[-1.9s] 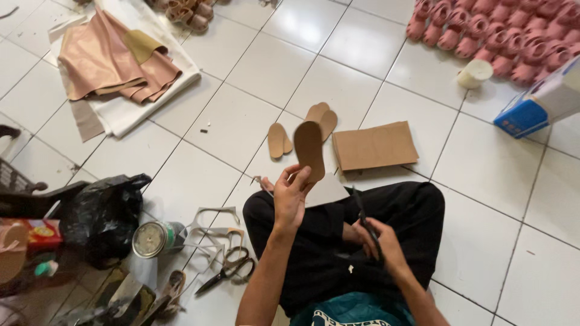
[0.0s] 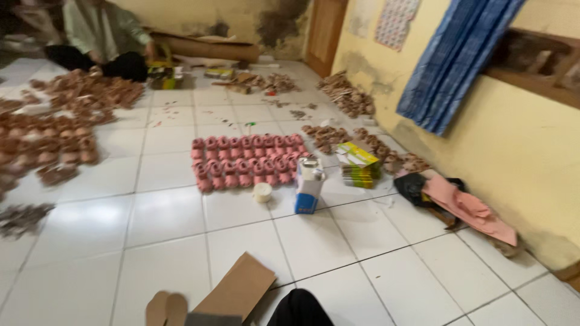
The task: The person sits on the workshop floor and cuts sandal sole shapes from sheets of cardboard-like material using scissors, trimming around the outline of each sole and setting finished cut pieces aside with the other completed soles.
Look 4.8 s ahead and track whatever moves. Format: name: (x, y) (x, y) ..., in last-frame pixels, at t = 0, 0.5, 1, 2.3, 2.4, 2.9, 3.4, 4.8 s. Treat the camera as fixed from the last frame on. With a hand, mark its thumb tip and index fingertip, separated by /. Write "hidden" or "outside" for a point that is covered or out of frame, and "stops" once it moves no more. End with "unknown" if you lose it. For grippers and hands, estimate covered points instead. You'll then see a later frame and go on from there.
black scissors: hidden (251, 325) (243, 305) outside outside outside outside outside

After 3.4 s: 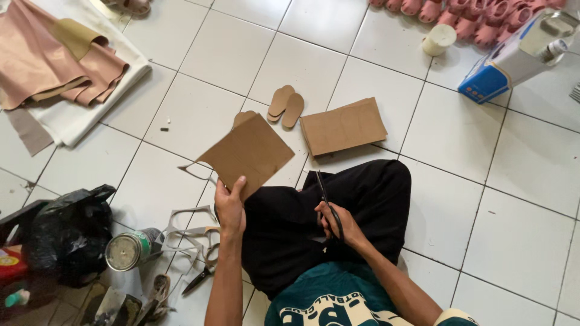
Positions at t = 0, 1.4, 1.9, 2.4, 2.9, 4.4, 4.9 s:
cardboard sheet with traced sole outline: (247, 156) (290, 180) (291, 181) (290, 187) (297, 183) (297, 171) (285, 137)
left hand: (241, 176)/(235, 166) (284, 185)/(282, 176) (284, 189)/(283, 182) (281, 197)/(280, 189) (288, 192)/(286, 182) (291, 178)/(290, 170) (275, 156)/(271, 147)
right hand: (322, 203)/(316, 213) (321, 197)/(328, 211) (322, 199)/(329, 212) (324, 199)/(330, 210) (324, 199)/(330, 210) (320, 195)/(329, 209) (310, 207)/(311, 195)

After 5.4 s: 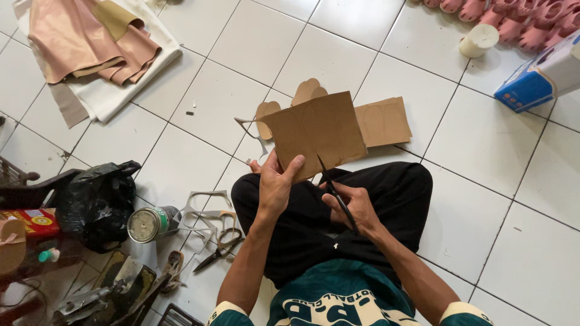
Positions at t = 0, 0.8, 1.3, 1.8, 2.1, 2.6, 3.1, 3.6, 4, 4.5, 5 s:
cardboard sheet with traced sole outline: (315, 136) (322, 149) (321, 151) (315, 152) (316, 155) (318, 157) (325, 162) (323, 166) (325, 167) (328, 175) (326, 177)
left hand: (300, 157)/(297, 146) (304, 164)/(301, 151) (303, 165)/(301, 153) (296, 162)/(295, 152) (301, 167)/(299, 155) (304, 168)/(303, 157) (304, 160)/(302, 148) (305, 164)/(303, 153) (305, 164)/(304, 152) (309, 163)/(312, 163) (309, 165)/(309, 171)
right hand: (322, 197)/(323, 189) (326, 203)/(325, 200) (328, 204)/(328, 205) (322, 204)/(321, 186) (321, 201)/(319, 189) (326, 201)/(323, 190) (325, 201)/(324, 189) (327, 203)/(327, 193) (327, 204)/(326, 195) (322, 218)/(327, 190) (324, 210)/(326, 194)

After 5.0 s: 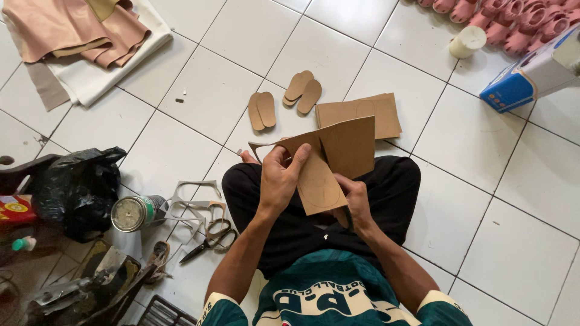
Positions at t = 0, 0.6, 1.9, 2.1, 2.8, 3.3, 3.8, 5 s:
black scissors: (333, 177) (329, 168) (333, 177) (334, 179) (335, 168) (323, 160) (324, 162) (330, 161)
cardboard sheet with traced sole outline: (322, 160) (324, 167) (313, 185) (310, 188) (298, 156) (284, 155) (283, 159) (284, 151)
left hand: (306, 148)/(305, 155) (310, 154)/(312, 156) (315, 164)/(307, 169) (316, 165)/(304, 171) (316, 160)/(294, 126) (303, 144)/(285, 124) (303, 149)/(288, 128) (304, 147)/(302, 140)
right hand: (318, 195)/(320, 180) (321, 187)/(322, 173) (327, 187)/(326, 180) (328, 190)/(326, 182) (325, 175)/(325, 173) (315, 167)/(314, 153) stops

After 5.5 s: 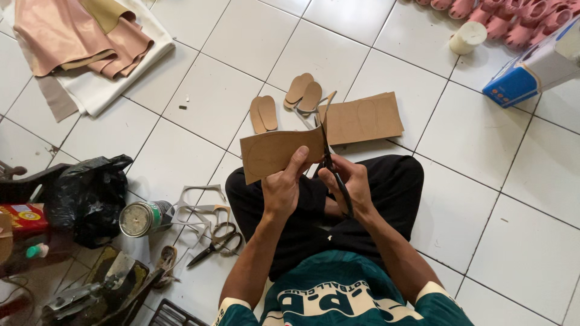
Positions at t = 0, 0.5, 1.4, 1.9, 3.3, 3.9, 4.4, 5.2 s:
black scissors: (329, 163) (329, 164) (326, 164) (326, 167) (324, 174) (327, 179) (327, 178) (330, 184)
cardboard sheet with traced sole outline: (280, 152) (278, 146) (281, 141) (277, 139) (283, 134) (287, 137) (288, 137) (295, 149)
left hand: (301, 150)/(300, 144) (300, 149)/(297, 134) (300, 149)/(300, 146) (298, 149)/(300, 145) (295, 143)/(289, 136) (297, 149)/(292, 136) (296, 146)/(291, 134) (298, 150)/(293, 139)
right hand: (320, 173)/(317, 163) (319, 174)/(319, 170) (315, 171)/(312, 161) (317, 177)/(313, 168) (314, 182)/(314, 178) (316, 185)/(316, 182) stops

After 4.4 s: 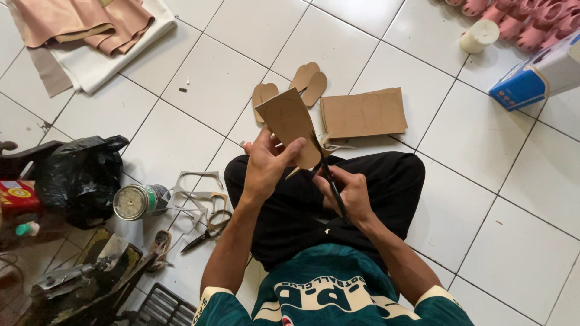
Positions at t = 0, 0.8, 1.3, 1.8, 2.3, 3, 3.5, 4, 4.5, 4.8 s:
cardboard sheet with traced sole outline: (289, 128) (296, 140) (293, 142) (301, 151) (299, 152) (302, 164) (304, 170) (305, 179) stops
left hand: (297, 137)/(292, 125) (299, 142)/(294, 129) (293, 139)/(290, 130) (304, 148)/(301, 139) (294, 140)/(295, 134) (298, 151)/(299, 144) (303, 157)/(303, 152) (306, 163)/(307, 155) stops
right hand: (316, 179)/(317, 180) (316, 178)/(315, 176) (312, 183)/(312, 165) (316, 177)/(313, 162) (317, 178)/(316, 168) (318, 183)/(315, 176) (319, 182)/(317, 177) (320, 183)/(317, 172) stops

